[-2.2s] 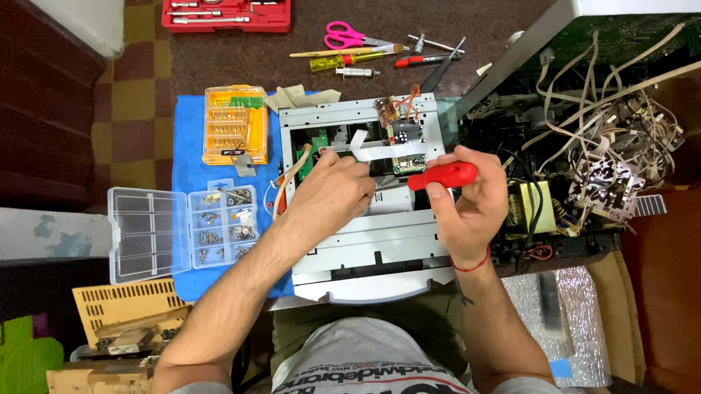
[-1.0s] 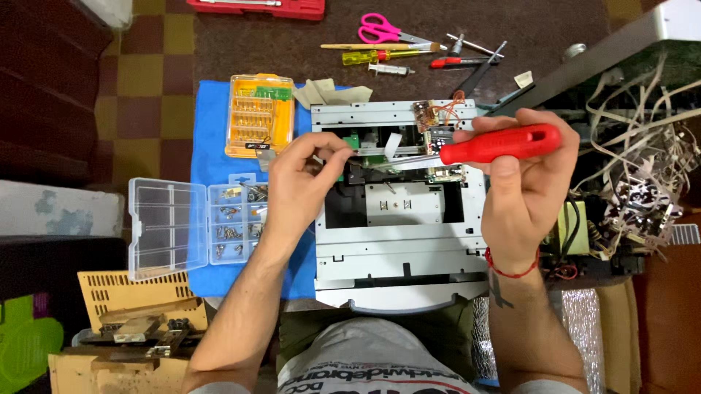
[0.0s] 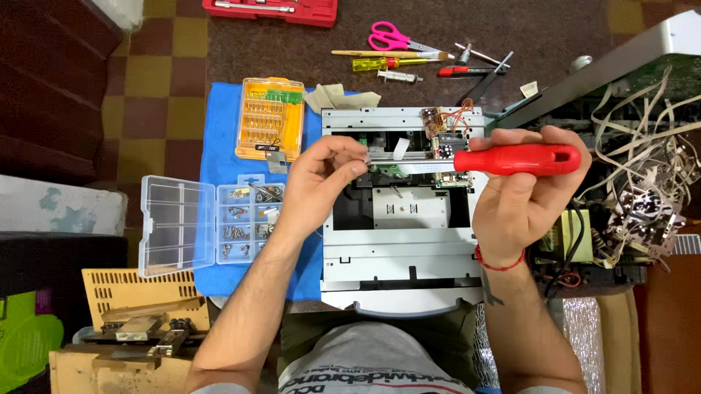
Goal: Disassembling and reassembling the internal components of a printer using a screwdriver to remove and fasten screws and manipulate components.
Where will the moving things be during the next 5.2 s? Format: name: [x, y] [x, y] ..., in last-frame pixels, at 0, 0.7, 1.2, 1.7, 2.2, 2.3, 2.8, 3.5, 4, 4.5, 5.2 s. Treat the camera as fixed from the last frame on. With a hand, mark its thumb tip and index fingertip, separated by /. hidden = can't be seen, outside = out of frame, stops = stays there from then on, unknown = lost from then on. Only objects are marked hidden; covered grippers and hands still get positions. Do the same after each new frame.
red-handled screwdriver: [487, 160] [474, 158] [471, 155] [465, 155] [459, 154] [460, 153] [459, 150] [453, 157] [424, 154] [456, 165] [484, 137]
beige cable bundle: [331, 177] [331, 177] [331, 177] [340, 164] [327, 147] [327, 145] [328, 143] [322, 148] [325, 153] [327, 163] [332, 162]
left hand: [363, 165]/[362, 150] [356, 158]/[362, 151] [327, 141]/[332, 132] [349, 175]/[336, 126] [324, 151]/[325, 143] [324, 148]/[325, 144] [323, 145]/[326, 140] [309, 149]/[315, 147] [305, 161]/[319, 158] [316, 164]/[329, 157] [324, 188]/[325, 178]
right hand: [523, 166]/[550, 137] [465, 164]/[512, 141] [467, 159]/[510, 133] [463, 160]/[500, 129] [455, 158]/[492, 128] [457, 157]/[492, 128] [456, 154]/[492, 124] [452, 160]/[488, 128] [421, 161]/[451, 119] [458, 167]/[495, 130] [482, 146]/[530, 97]

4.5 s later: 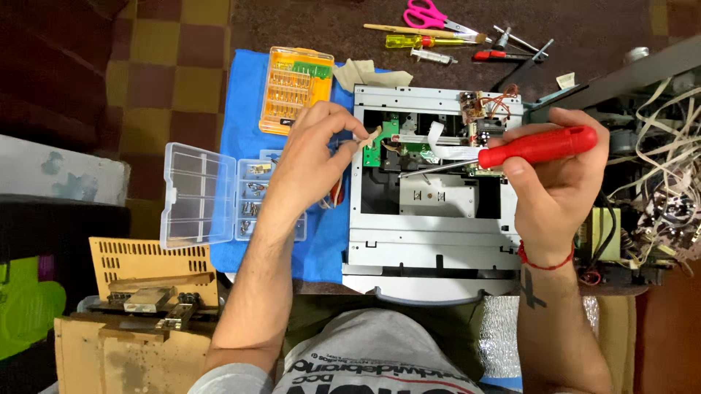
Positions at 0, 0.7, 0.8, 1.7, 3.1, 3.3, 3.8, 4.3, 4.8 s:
red-handled screwdriver: [508, 153] [546, 126] [545, 120] [550, 112] [540, 127] [528, 133] [524, 134] [534, 150] [469, 190]
beige cable bundle: [363, 143] [362, 147] [362, 147] [357, 158] stops
left hand: [352, 144]/[366, 137] [357, 169]/[360, 159] [356, 170]/[362, 159] [398, 139]/[395, 119] [419, 164]/[417, 134] [417, 160]/[415, 145] [416, 166]/[417, 148] [394, 134]/[403, 127] [320, 158]/[327, 153]
right hand: [511, 156]/[556, 119] [543, 135]/[604, 85] [543, 131]/[601, 79] [565, 115]/[609, 87] [545, 135]/[589, 103] [530, 145]/[578, 110] [527, 144]/[576, 107] [528, 168]/[591, 125] [468, 202]/[522, 179]

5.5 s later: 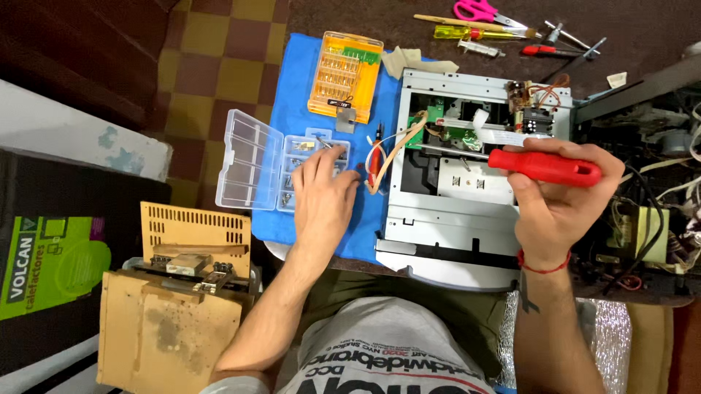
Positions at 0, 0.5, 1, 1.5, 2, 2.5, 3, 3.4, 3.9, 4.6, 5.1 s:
red-handled screwdriver: [515, 162] [589, 161] [594, 166] [616, 171] [568, 180] [544, 182] [510, 185] [434, 171] [381, 155] [378, 151] [413, 126]
small metal screw: hidden hidden hidden hidden hidden hidden hidden hidden [348, 167] [345, 166] [357, 152]
left hand: [355, 184]/[356, 179] [396, 152]/[402, 145] [459, 161]/[465, 159] [467, 159]/[467, 157] [453, 153]/[465, 150] [359, 162]/[369, 153] [350, 161]/[355, 162] [330, 150]/[340, 148] [320, 153]/[328, 148] [324, 148]/[330, 142] [319, 146]/[334, 141]
right hand: [515, 171]/[574, 154] [586, 170]/[658, 147] [594, 174]/[652, 155] [619, 176]/[680, 159] [565, 189]/[615, 176] [540, 194]/[574, 177] [509, 195]/[543, 179] [429, 182]/[449, 154] [377, 166]/[384, 146] [373, 160]/[380, 134] [409, 137]/[434, 102]

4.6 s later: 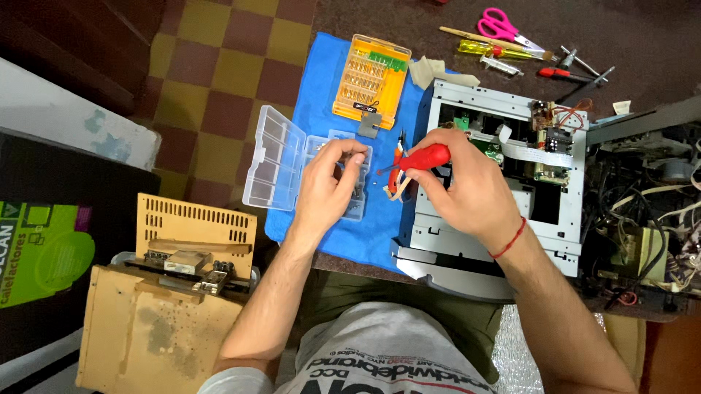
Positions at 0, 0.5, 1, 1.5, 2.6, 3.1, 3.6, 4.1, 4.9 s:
red-handled screwdriver: [417, 161] [456, 138] [576, 159] [625, 182] [545, 205] [524, 201] [532, 208] [535, 202] [539, 193]
small metal screw: [378, 173] [395, 161] [466, 163] [531, 174] [532, 136] [533, 144] [534, 152] [535, 160] [542, 155]
left hand: [358, 154]/[364, 148] [356, 151]/[371, 148] [439, 159]/[458, 153] [534, 179]/[548, 167] [542, 128]/[557, 125] [535, 126]/[552, 123] [541, 142]/[564, 140] [537, 155]/[563, 151] [538, 153]/[554, 144]
right hand: [410, 169]/[422, 144] [453, 150]/[483, 117] [621, 165]/[640, 151] [686, 192]/outside [572, 218]/[618, 213] [547, 214]/[571, 215] [552, 234]/[560, 209] [546, 159]/[559, 155] [565, 155]/[576, 152]

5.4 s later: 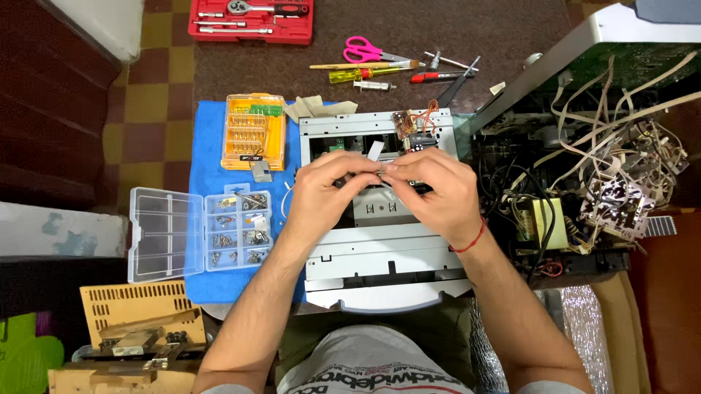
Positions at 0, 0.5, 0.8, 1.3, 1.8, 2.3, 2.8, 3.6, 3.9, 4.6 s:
white flat ribbon cable: [377, 151] [377, 151] [377, 151] [391, 158] [395, 132] [394, 157] stops
small metal screw: [382, 172] [382, 176] [385, 174] [412, 153] [401, 148] [408, 140] [406, 140] [399, 146] stops
left hand: [377, 174]/[380, 166] [379, 177]/[375, 167] [376, 171]/[378, 167] [373, 165]/[371, 176] [373, 147]/[385, 125] [330, 134]/[343, 121] [305, 147]/[334, 159] [337, 160]/[335, 151] [337, 160]/[334, 151] [321, 153]/[334, 146]
right hand: [387, 168]/[386, 173] [388, 170]/[386, 181] [389, 170]/[386, 174] [417, 157]/[421, 154] [406, 154]/[409, 149] [411, 140]/[414, 136] [407, 144]/[410, 141] [403, 149]/[404, 145] [405, 147]/[409, 143] [405, 145]/[411, 143]

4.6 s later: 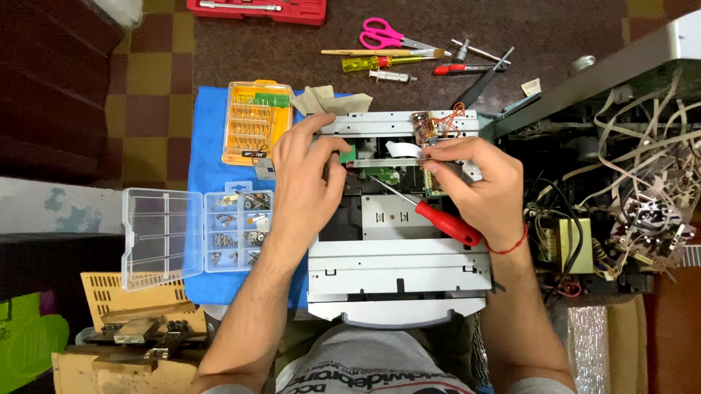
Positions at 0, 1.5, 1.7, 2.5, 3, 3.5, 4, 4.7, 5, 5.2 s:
small metal screw: [422, 160] [403, 201] [406, 208] [473, 208] [478, 218] hidden hidden hidden hidden hidden
left hand: [331, 160]/[346, 154] [400, 207]/[407, 202] [401, 207]/[410, 203] [393, 194]/[412, 192] [399, 204]/[404, 196] [428, 217]/[438, 216] [449, 207]/[461, 200] [452, 216]/[459, 214] [448, 216]/[453, 215] [447, 217]/[450, 215]
right hand: [426, 159]/[434, 159] [415, 204]/[406, 210] [411, 206]/[407, 208] [485, 209]/[480, 206] [489, 226]/[484, 221] [455, 244]/[462, 227] [458, 249]/[464, 231] [485, 223]/[483, 214] [495, 218]/[487, 214] [497, 217]/[489, 213]

